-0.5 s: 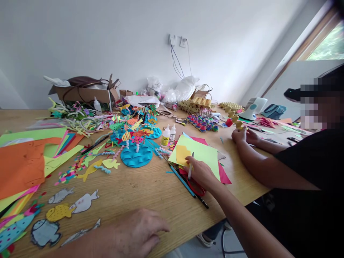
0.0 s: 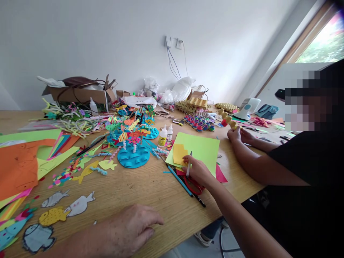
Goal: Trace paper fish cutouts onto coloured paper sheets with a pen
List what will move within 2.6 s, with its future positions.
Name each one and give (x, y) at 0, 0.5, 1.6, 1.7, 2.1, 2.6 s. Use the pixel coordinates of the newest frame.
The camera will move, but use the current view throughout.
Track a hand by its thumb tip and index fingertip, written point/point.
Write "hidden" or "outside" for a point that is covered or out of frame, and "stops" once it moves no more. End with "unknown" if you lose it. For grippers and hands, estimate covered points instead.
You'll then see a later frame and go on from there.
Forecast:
grey pen with black tip: (189, 164) (192, 167) (195, 163) (196, 162) (202, 162) (196, 172)
large lime green paper sheet: (199, 151) (203, 153) (192, 151) (192, 150) (189, 149) (192, 155)
left hand: (150, 231)/(166, 228) (152, 214)/(166, 214) (160, 199)/(171, 195) (159, 193)/(169, 189) (156, 174)/(164, 162) (174, 163)/(172, 154)
right hand: (184, 168)/(182, 160) (187, 162)/(184, 160) (191, 161)/(189, 158) (193, 160)/(190, 157) (197, 159)/(195, 156) (191, 170)/(189, 168)

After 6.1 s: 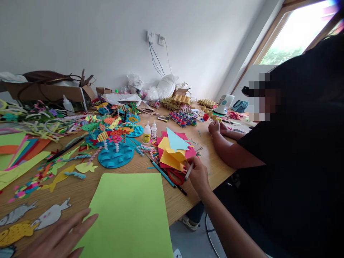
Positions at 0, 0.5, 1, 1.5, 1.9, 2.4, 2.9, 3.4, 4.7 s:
grey pen with black tip: (190, 170) (197, 174) (178, 164) (180, 166) (188, 160) (218, 157) (219, 157) (221, 152) (198, 148)
small notched yellow paper piece: (175, 155) (164, 164) (143, 198) (142, 200) (142, 199) (141, 184) (141, 184) (148, 176) hidden
larger irregular yellow paper sheet: (169, 158) (169, 158) (169, 158) (169, 152) (174, 149) (189, 146) (185, 152) (178, 147) (171, 152)
right hand: (183, 162)/(185, 165) (181, 162)/(185, 164) (177, 169)/(173, 161) (174, 167)/(176, 167) (184, 153)/(184, 156) (201, 148)/(203, 153) (198, 147)/(202, 151) (200, 140)/(204, 145) (195, 150)/(193, 150)

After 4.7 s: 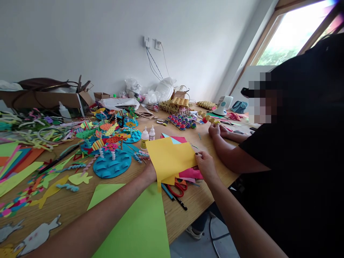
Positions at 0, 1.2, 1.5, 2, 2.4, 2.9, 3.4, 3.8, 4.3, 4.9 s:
grey pen with black tip: (198, 153) (174, 227) (180, 244) (168, 244) (173, 188) (172, 215) (189, 199) (167, 183) (154, 178) (149, 182)
large lime green paper sheet: (134, 224) (117, 246) (115, 247) outside outside (64, 249) outside (116, 239) (115, 226) (122, 220)
left hand: (165, 150)/(169, 149) outside outside outside/(92, 250) unknown
right hand: (195, 155)/(193, 156) (165, 212)/(164, 217) (165, 227)/(161, 225) (141, 218)/(134, 222) (154, 171)/(155, 159) (159, 201)/(154, 195) (161, 190)/(165, 187) (151, 183)/(152, 175) (146, 179)/(142, 173) (144, 181)/(139, 177)

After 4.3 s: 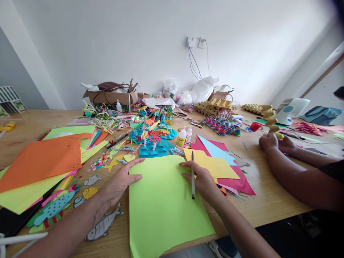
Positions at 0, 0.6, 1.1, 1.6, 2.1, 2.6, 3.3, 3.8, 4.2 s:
grey pen with black tip: (192, 176) (185, 178) (190, 210) (176, 228) (182, 229) (169, 227) (164, 232) (164, 237) (164, 240)
long grey striped fish cutout: (104, 224) (104, 224) (104, 224) (106, 222) (130, 221) (147, 226) (139, 235) (138, 241) (140, 242)
left hand: (146, 174)/(144, 160) (143, 169)/(147, 161) (99, 220)/(113, 205) (98, 231)/(115, 214) (125, 223)/(141, 210) (136, 229)/(148, 222) (119, 248)/(133, 248) (117, 251)/(135, 248) (120, 249)/(138, 242)
right hand: (184, 174)/(181, 168) (180, 176)/(176, 171) (182, 203)/(175, 199) (166, 222)/(163, 214) (169, 218)/(166, 209) (160, 220)/(155, 219) (154, 222)/(151, 223) (158, 224)/(150, 228) (159, 224)/(149, 228)

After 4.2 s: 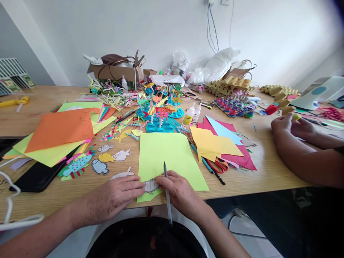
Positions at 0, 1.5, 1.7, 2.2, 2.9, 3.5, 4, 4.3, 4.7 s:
grey pen with black tip: (168, 194) (170, 191) (171, 191) (171, 191) (175, 182) (171, 183) (167, 184) (164, 187) (165, 191)
left hand: (132, 196)/(147, 194) (134, 193)/(148, 195) (136, 189)/(149, 196) (138, 188)/(149, 196) (148, 183)/(150, 191) (145, 182)/(148, 192) stops
right hand: (164, 184)/(156, 186) (163, 184)/(159, 187) (163, 184)/(159, 186) (161, 184)/(159, 185) (160, 193)/(158, 194) (159, 194)/(154, 195) (155, 194)/(152, 197) (151, 193)/(148, 196) (149, 194)/(145, 196)

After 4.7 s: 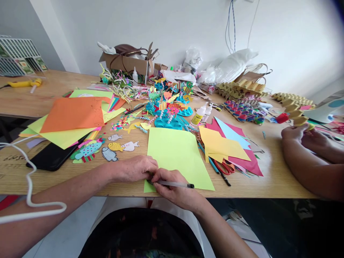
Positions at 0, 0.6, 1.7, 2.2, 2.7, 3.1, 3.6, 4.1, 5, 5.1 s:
grey pen with black tip: (173, 184) (185, 187) (171, 169) (168, 169) (166, 170) (166, 170) (170, 167) (177, 167) (180, 170) (180, 170)
left hand: (153, 175)/(151, 185) (155, 177)/(156, 185) (156, 197)/(163, 188) (156, 197)/(162, 187) (156, 195)/(162, 188) (156, 196)/(162, 187) (156, 195)/(163, 185) (154, 194)/(162, 185) (157, 188)/(163, 188) (157, 187)/(164, 184)
right hand: (157, 185)/(154, 187) (167, 177)/(165, 179) (157, 178)/(156, 178) (155, 181)/(154, 181) (154, 182)/(152, 183) (154, 179)/(152, 181) (157, 177)/(155, 177) (166, 176)/(163, 177) (169, 175)/(166, 176) (169, 176)/(166, 176)

